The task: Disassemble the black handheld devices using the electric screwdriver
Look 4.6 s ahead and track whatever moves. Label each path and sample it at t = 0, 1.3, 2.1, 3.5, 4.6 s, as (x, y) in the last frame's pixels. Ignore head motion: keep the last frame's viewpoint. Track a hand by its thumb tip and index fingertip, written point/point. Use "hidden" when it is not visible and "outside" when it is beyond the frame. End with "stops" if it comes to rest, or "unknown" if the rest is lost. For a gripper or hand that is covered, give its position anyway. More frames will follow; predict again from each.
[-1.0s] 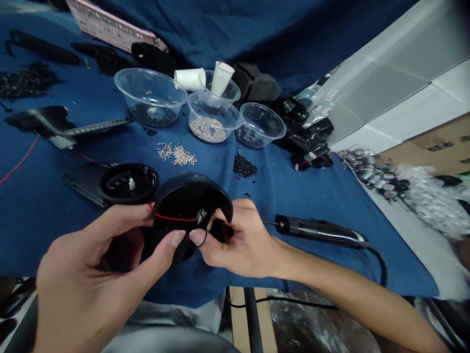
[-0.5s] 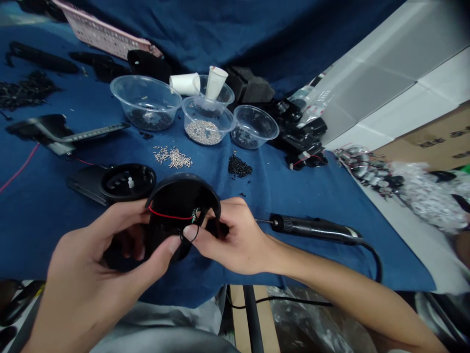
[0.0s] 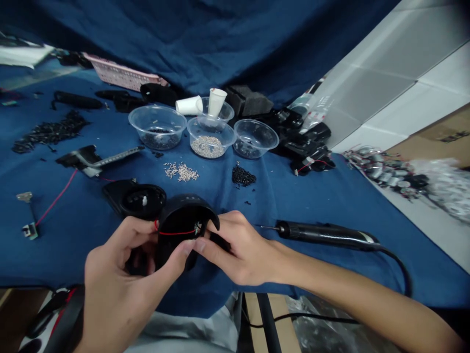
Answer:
round black plastic housing: (185, 226) (177, 220) (187, 243) (180, 210) (191, 211)
flat black device body with motor: (134, 198) (111, 222) (102, 260) stops
left hand: (185, 239)/(165, 237) (110, 229)/(108, 211) (156, 271)/(155, 280) (176, 287)/(200, 267) (189, 263)/(187, 249)
right hand: (191, 244)/(216, 253) (154, 279)/(171, 252) (165, 228)/(162, 232) (187, 229)/(181, 232) (186, 242)/(189, 244)

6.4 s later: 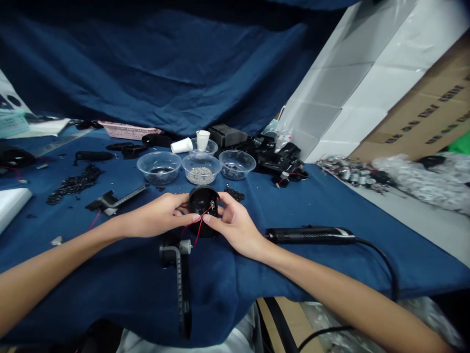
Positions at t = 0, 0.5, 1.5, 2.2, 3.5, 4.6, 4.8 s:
round black plastic housing: (203, 207) (206, 207) (208, 208) (184, 187) (194, 193) outside outside
flat black device body with motor: (181, 284) (181, 284) (181, 284) (199, 234) (212, 217) hidden hidden
left hand: (203, 215)/(197, 216) (204, 216)/(194, 223) (207, 225)/(201, 218) (194, 196)/(186, 168) (212, 212)/(207, 195) outside/(222, 313) outside/(226, 343)
right hand: (198, 222)/(204, 200) (206, 220)/(208, 204) (202, 219)/(206, 204) (184, 263)/(200, 215) (199, 220)/(202, 205) (363, 314)/(277, 266) (315, 236)/(315, 222)

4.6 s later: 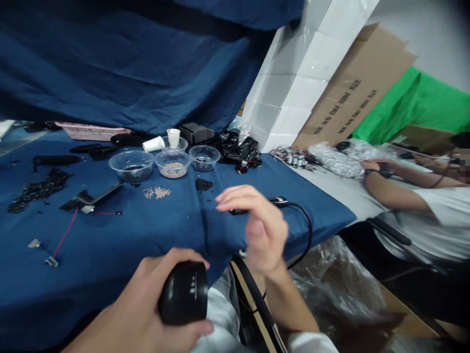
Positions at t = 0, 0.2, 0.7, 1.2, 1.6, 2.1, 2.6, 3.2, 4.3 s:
round black plastic housing: (184, 292) (181, 309) (213, 260) (192, 300) (189, 263) (162, 246) (137, 252) (151, 253) (153, 242)
flat black device body with motor: hidden hidden (206, 301) (191, 306) (177, 310) (163, 281) hidden hidden hidden
black corded electric screwdriver: (264, 204) (264, 204) (234, 225) (243, 266) (271, 208) (265, 207) (278, 211) (276, 239) (280, 240)
left hand: (197, 326)/(194, 264) outside/(200, 284) (238, 294)/(231, 250) outside/(223, 280) (207, 288)/(213, 255) (163, 244)/(175, 227) (163, 250)/(161, 247) (168, 239)/(177, 230) (166, 237)/(178, 230)
right hand: (244, 216)/(219, 214) (258, 203)/(260, 194) (241, 227)/(244, 213) (234, 286)/(236, 229) (256, 197)/(264, 197) (247, 194)/(255, 194) (259, 201)/(267, 201) (269, 227)/(264, 227) (273, 236)/(267, 228)

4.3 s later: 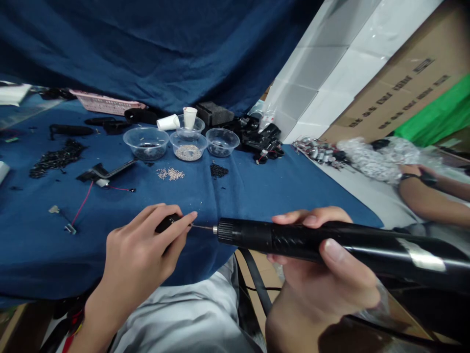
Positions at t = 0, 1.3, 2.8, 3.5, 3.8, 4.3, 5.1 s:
round black plastic housing: (168, 225) (188, 242) (183, 245) (181, 250) (177, 249) (160, 226) (155, 234)
flat black device body with motor: hidden hidden (185, 282) (183, 293) (176, 298) (153, 267) (145, 281)
black corded electric screwdriver: (327, 245) (332, 232) (340, 244) (332, 245) (327, 250) (308, 187) (286, 171)
left hand: (181, 221)/(195, 216) (201, 245)/(206, 246) (178, 234)/(181, 238) (177, 238)/(180, 246) (167, 232)/(175, 239) (168, 199)/(171, 211) (170, 206)/(169, 218)
right hand: (319, 239)/(309, 228) (330, 219)/(325, 206) (382, 197)/(373, 219) (357, 208)/(325, 240) (360, 229)/(320, 262) (297, 174)/(301, 177) (273, 156)/(277, 163)

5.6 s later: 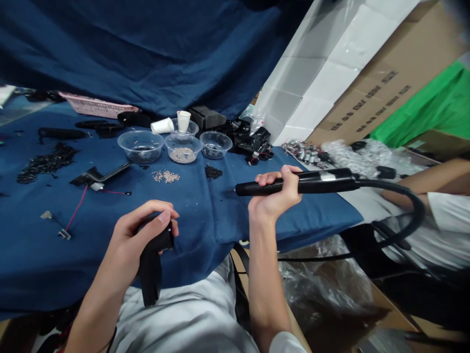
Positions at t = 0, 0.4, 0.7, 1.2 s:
round black plastic housing: (156, 232) (170, 231) (183, 238) (177, 242)
flat black device body with motor: (151, 277) (161, 277) hidden hidden
black corded electric screwdriver: (295, 183) (326, 199) (329, 219) (327, 220)
left hand: (173, 207)/(174, 221) (194, 219)/(196, 219) (206, 229)/(209, 218) (198, 223)/(209, 226)
right hand: (284, 167)/(288, 171) (327, 178)/(322, 184) (360, 186)/(333, 194) (360, 190)/(333, 198)

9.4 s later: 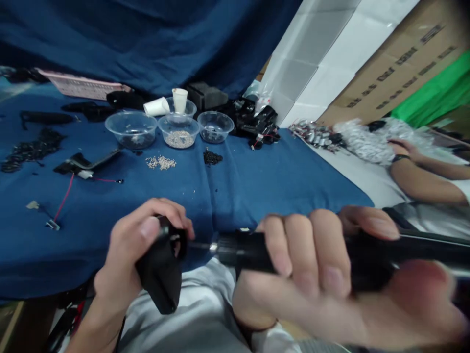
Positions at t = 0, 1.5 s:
round black plastic housing: (169, 243) (181, 237)
flat black device body with motor: (162, 278) (153, 209)
black corded electric screwdriver: (349, 261) (334, 222)
left hand: (156, 214)/(173, 228) (200, 220)/(190, 211)
right hand: (410, 255)/(371, 233) (378, 212)/(338, 203)

